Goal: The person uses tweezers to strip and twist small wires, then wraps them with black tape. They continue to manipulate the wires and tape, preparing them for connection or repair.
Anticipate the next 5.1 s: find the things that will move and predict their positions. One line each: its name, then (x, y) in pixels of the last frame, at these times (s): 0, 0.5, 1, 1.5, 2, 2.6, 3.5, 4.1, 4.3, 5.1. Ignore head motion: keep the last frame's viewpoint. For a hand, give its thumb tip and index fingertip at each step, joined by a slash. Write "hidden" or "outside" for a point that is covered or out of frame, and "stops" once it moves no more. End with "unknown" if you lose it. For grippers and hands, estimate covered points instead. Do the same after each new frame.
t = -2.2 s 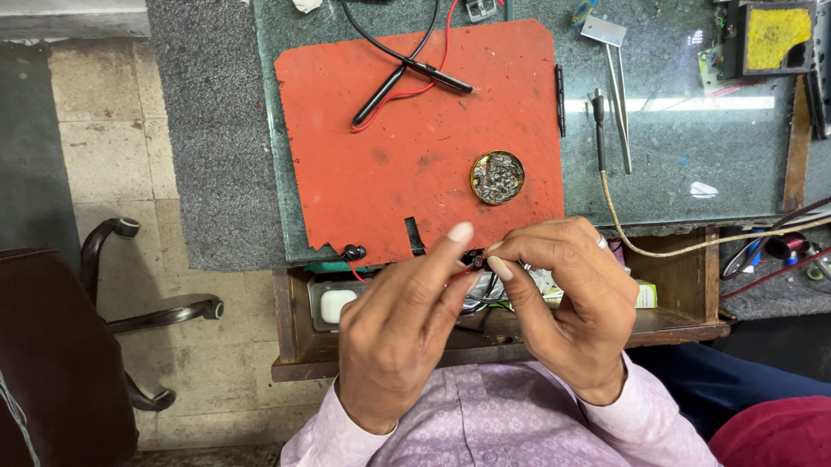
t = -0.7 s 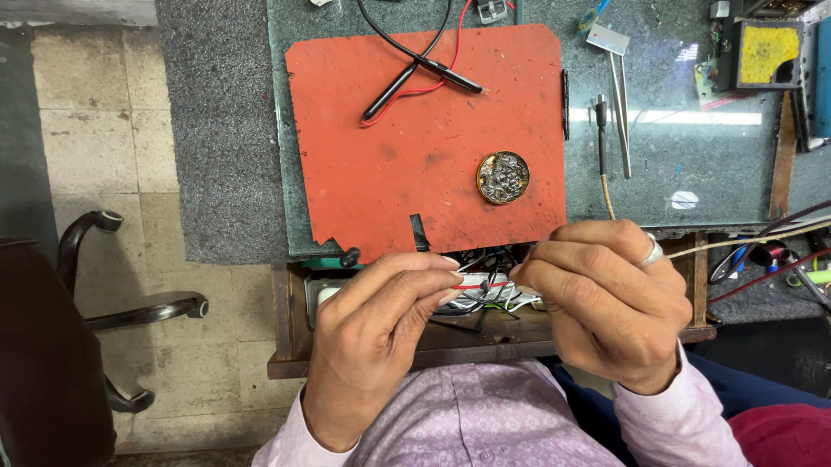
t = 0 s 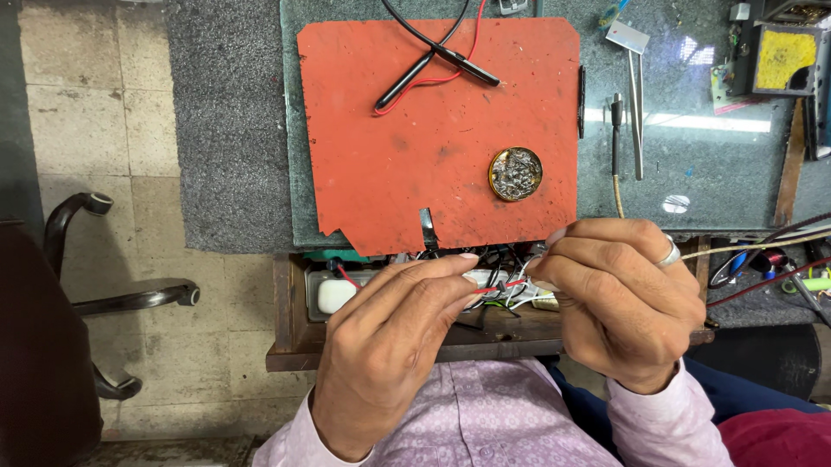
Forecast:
thin red earphone wire with black earbud: (488, 289) (508, 293) (501, 285) (506, 286) (510, 287) (513, 286) (503, 281) (511, 281) (511, 280) (505, 289)
left hand: (467, 303)/(463, 279) (503, 307)/(497, 271) (496, 294)/(493, 263) (502, 295)/(499, 265) (506, 293)/(512, 271) (513, 302)/(505, 283) (485, 285)/(501, 313) (508, 288)/(506, 265) (511, 291)/(507, 264) (512, 298)/(499, 256)
right hand: (552, 264)/(544, 260) (539, 265)/(541, 261) (553, 273)/(577, 260) (535, 291)/(615, 294) (532, 300)/(617, 338) (538, 292)/(624, 325) (527, 293)/(585, 325) (542, 295)/(539, 270) (537, 294)/(535, 271) (539, 275)/(554, 261)

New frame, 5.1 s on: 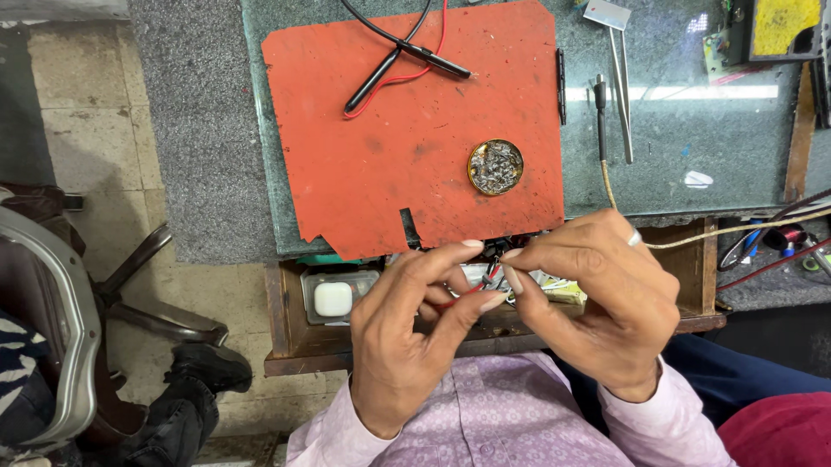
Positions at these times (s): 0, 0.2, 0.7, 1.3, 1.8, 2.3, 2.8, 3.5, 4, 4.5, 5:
thin red earphone wire with black earbud: (478, 284) (488, 272) (478, 287) (476, 278) (484, 280) (494, 273) (494, 267) (496, 269) (499, 269) (494, 267) (490, 268)
left hand: (487, 293)/(472, 251) (476, 285)/(472, 259) (461, 283)/(469, 266) (457, 274)/(463, 262) (464, 276)/(470, 266) (477, 277)/(479, 262) (476, 276)/(474, 255) (478, 280)/(476, 255) (479, 279)/(478, 258) (476, 279)/(475, 256) (471, 276)/(472, 257)
right hand: (514, 267)/(524, 253) (514, 265)/(519, 251) (522, 281)/(512, 267) (508, 287)/(542, 265) (506, 294)/(557, 301) (499, 286)/(550, 313) (514, 266)/(540, 254) (512, 270)/(543, 257) (503, 275)/(528, 265) (506, 267)/(530, 260) (500, 278)/(521, 265)

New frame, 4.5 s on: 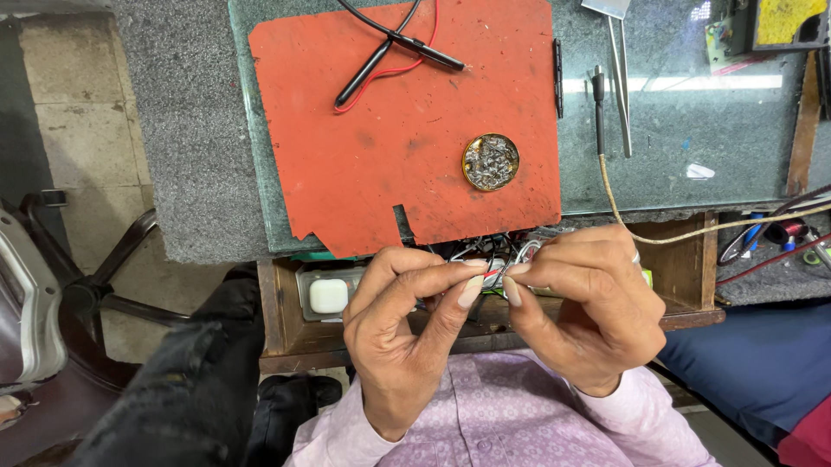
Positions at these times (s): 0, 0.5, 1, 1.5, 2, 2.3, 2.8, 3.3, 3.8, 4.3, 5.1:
left hand: (473, 286)/(471, 263) (467, 283)/(468, 263) (466, 284)/(468, 264) (470, 284)/(471, 263) (469, 289)/(465, 257) (460, 281)/(462, 258) (476, 292)/(479, 257) (474, 290)/(479, 266) (478, 286)/(468, 268) (489, 294)/(479, 272) (479, 294)/(479, 275)
right hand: (502, 273)/(527, 266) (497, 284)/(518, 271) (488, 284)/(508, 271) (515, 276)/(519, 252) (508, 272)/(519, 256) (507, 280)/(515, 265) (504, 281)/(516, 265) (502, 279)/(517, 260) (539, 269)/(562, 250) (501, 286)/(527, 256) (499, 271)/(515, 259)

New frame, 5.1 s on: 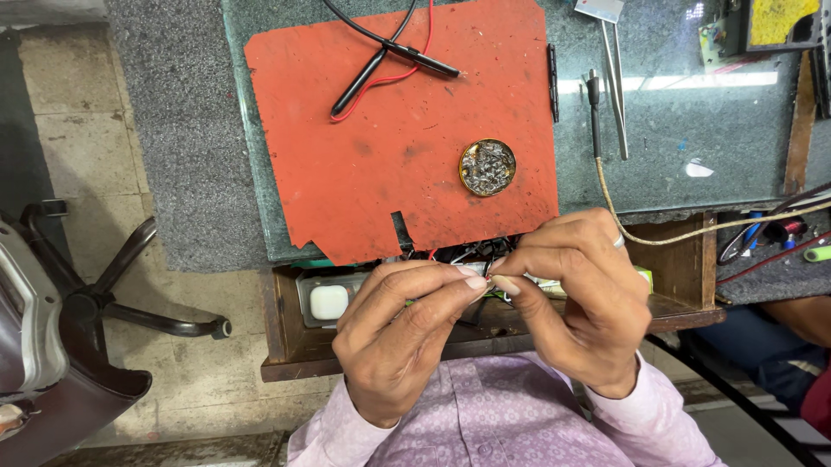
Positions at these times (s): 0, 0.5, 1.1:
thin red earphone wire with black earbud: (483, 279) (433, 242) (445, 188)
left hand: (475, 298)/(474, 278) (423, 249)/(421, 232) (433, 206)/(434, 187)
right hand: (494, 275)/(509, 262) (528, 200)/(548, 169) (578, 177)/(660, 121)

